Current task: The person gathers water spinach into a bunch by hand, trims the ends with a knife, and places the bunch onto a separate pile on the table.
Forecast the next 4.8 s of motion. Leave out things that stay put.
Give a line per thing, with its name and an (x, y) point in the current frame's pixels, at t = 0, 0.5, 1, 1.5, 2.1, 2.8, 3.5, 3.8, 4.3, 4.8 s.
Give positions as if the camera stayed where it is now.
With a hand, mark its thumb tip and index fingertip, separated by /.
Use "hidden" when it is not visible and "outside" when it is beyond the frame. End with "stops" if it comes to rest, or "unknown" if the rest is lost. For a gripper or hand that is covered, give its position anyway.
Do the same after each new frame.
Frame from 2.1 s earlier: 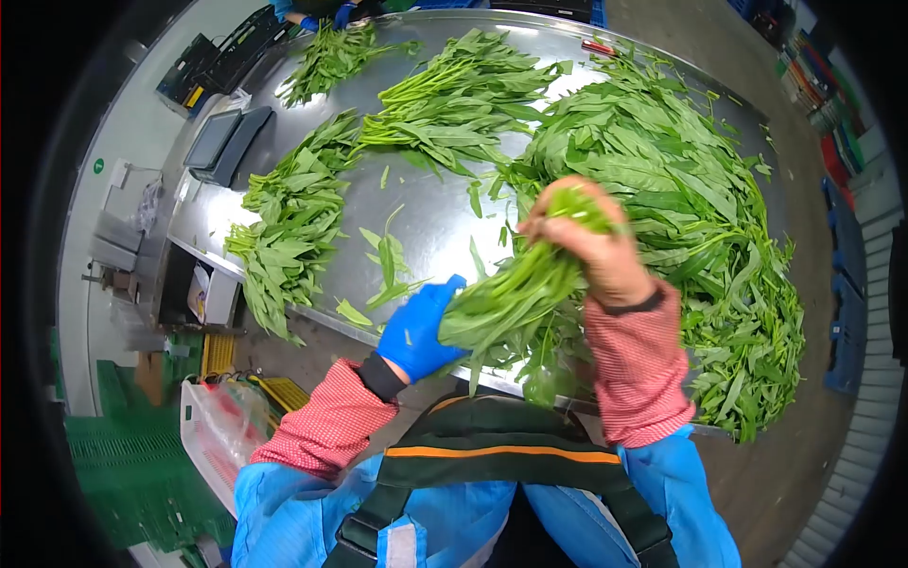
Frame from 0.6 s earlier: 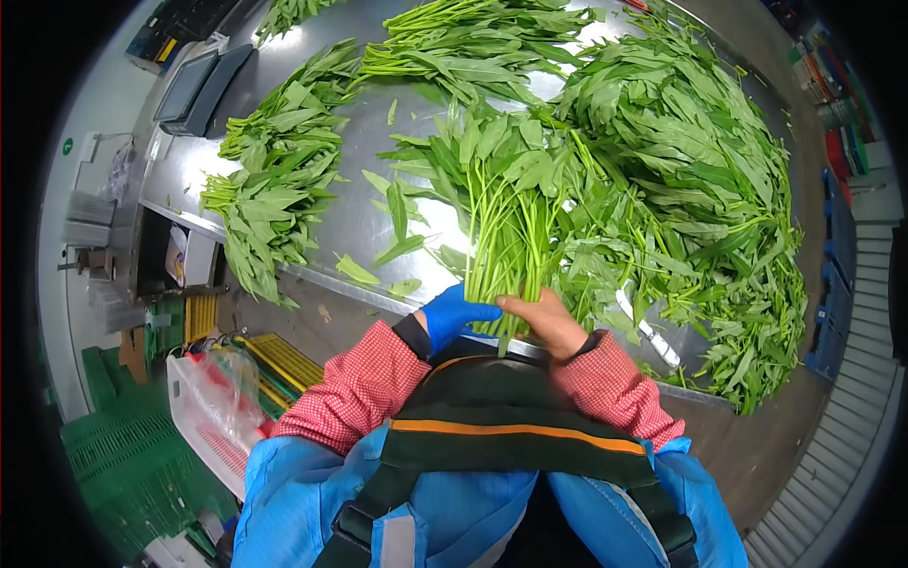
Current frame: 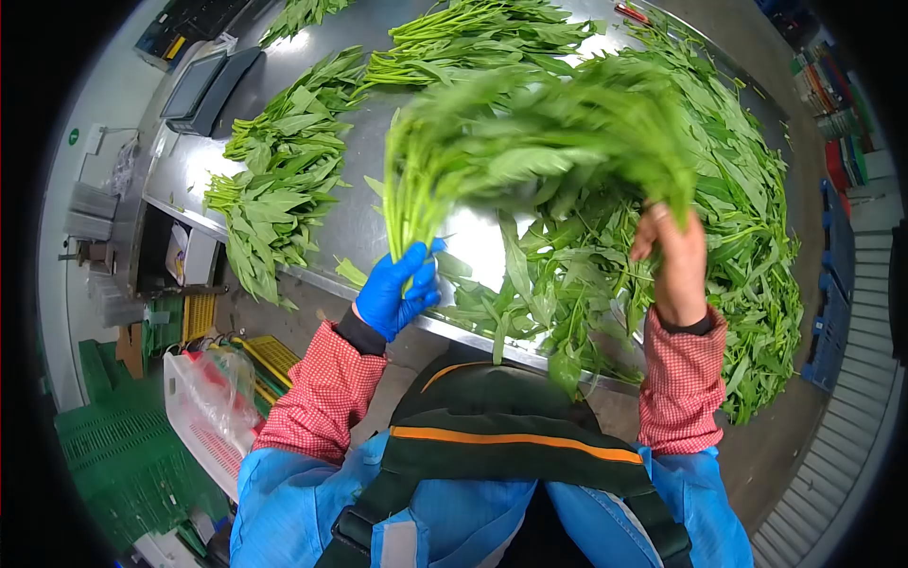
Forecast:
bunch of water spinach: (525, 142) (474, 219) (471, 221) (466, 230) (465, 228) (463, 233) stops
left hand: (417, 245)/(440, 247) (486, 308)/(495, 296) (489, 315)/(505, 296) (471, 305)/(501, 290) (497, 330)/(504, 300) (496, 331)/(506, 298) (494, 324)/(506, 300) (484, 315)/(501, 302) (473, 317)/(491, 310) (483, 313)/(512, 304)
right hand: (658, 204)/(651, 204) (523, 282)/(508, 299) (536, 291)/(526, 287) (522, 289)/(543, 288) (502, 302)/(508, 303) (514, 295)/(517, 296) (515, 283)/(515, 275) (510, 294)/(504, 275) (492, 314)/(493, 309) (529, 359)/(526, 358)

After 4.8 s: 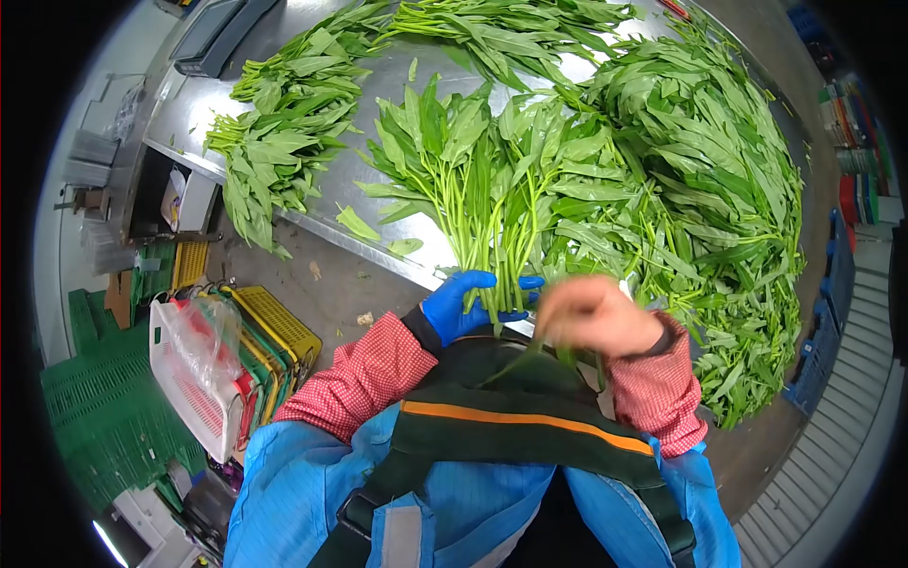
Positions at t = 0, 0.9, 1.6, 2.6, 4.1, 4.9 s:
bunch of water spinach: (482, 192) (478, 182) (489, 183) (493, 178) (588, 196) (537, 205)
left hand: (495, 276)/(524, 271) (489, 266)/(519, 265) (513, 292)/(516, 282) (516, 288)/(521, 277) (514, 288)/(510, 263) (392, 205)/(447, 162)
right hand: (545, 330)/(542, 329) (586, 253)/(603, 240) (498, 249)/(510, 252) (511, 254)/(526, 255) (532, 259)/(537, 257) (583, 188)/(572, 184)

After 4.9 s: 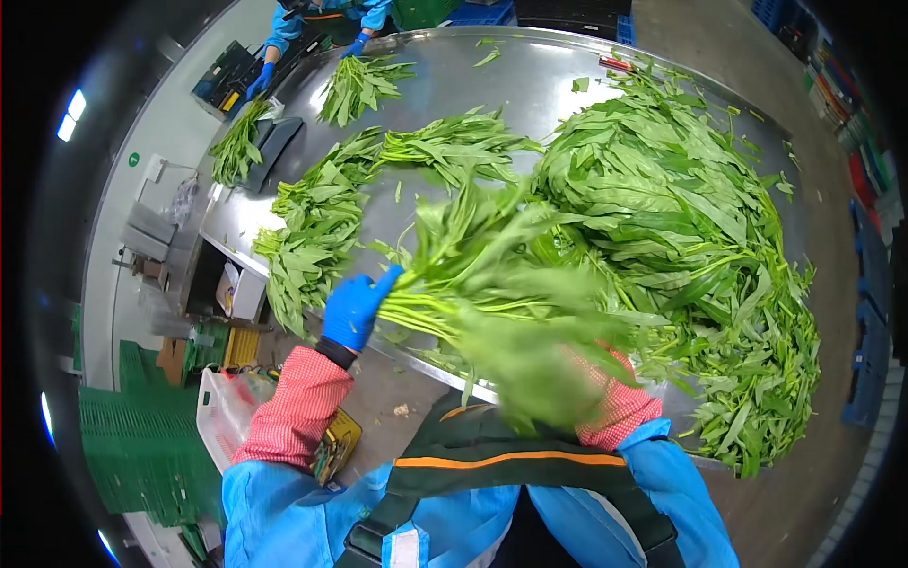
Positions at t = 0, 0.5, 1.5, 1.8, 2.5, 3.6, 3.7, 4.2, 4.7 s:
bunch of water spinach: (490, 291) (369, 210) (383, 131) (374, 123) (377, 116) stops
bunch of water spinach: hidden hidden hidden hidden (750, 187) (731, 177) (730, 174) (733, 158) (774, 131)
left hand: (364, 300)/(394, 267) (289, 226)/(293, 192) (325, 151)/(332, 141) (318, 141)/(321, 115) (521, 328)/(534, 303) (583, 370)/(590, 345) (584, 371)/(589, 348) (574, 374)/(578, 352) (575, 372)/(579, 352)
right hand: (500, 270)/(492, 268) (438, 252)/(437, 256) (388, 258)/(392, 262) (386, 268)/(393, 239) (754, 287)/(785, 268) (767, 241)/(778, 212) (767, 234)/(773, 215) (772, 229)/(775, 213) (826, 194)/(836, 181)

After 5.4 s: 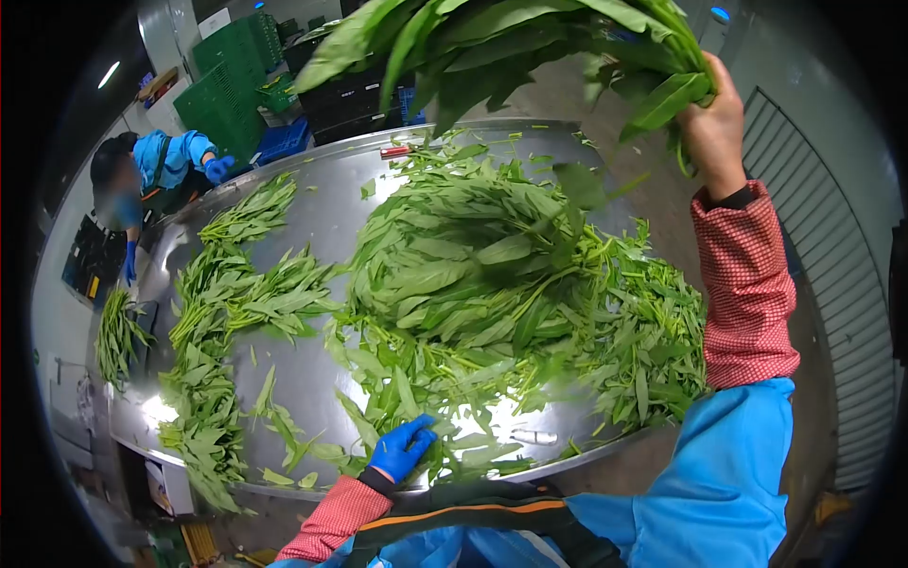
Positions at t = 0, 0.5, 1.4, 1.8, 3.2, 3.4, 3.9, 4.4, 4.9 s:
bunch of water spinach: (539, 43) (442, 61) (307, 352) (341, 372) (387, 446) (393, 446) (371, 400) (352, 404) (360, 383)
white-handled knife: (522, 436) (522, 436) (522, 436) (522, 436) (433, 406) (456, 409) (484, 394) (499, 434) (499, 434)
left hand: (428, 440)/(426, 420) (482, 279)/(548, 293) (346, 389)/(353, 377) (354, 424)/(356, 414) (414, 424)/(420, 417) (420, 423)/(424, 410) (377, 366)/(381, 340) (321, 328)/(334, 313) (388, 448)/(327, 398)
right hand: (671, 88)/(681, 54) (623, 63)/(617, 20) (364, 407)/(375, 380) (389, 427)/(388, 427) (447, 425)/(447, 411) (469, 414)/(471, 412) (488, 414)/(500, 394) (339, 415)/(334, 371) (346, 399)/(347, 384)

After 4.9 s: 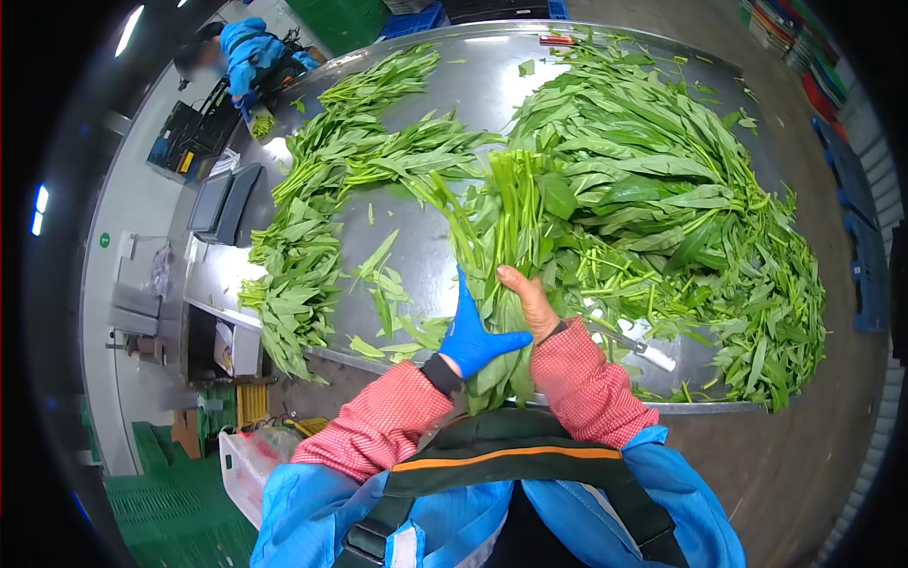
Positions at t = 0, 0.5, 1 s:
bunch of water spinach: (508, 256) (490, 261) (435, 275)
left hand: (524, 337)/(465, 264) (445, 305)/(422, 245) (411, 313)/(386, 251)
right hand: (495, 269)/(490, 254) (570, 235)/(552, 241) (660, 219)/(656, 225)

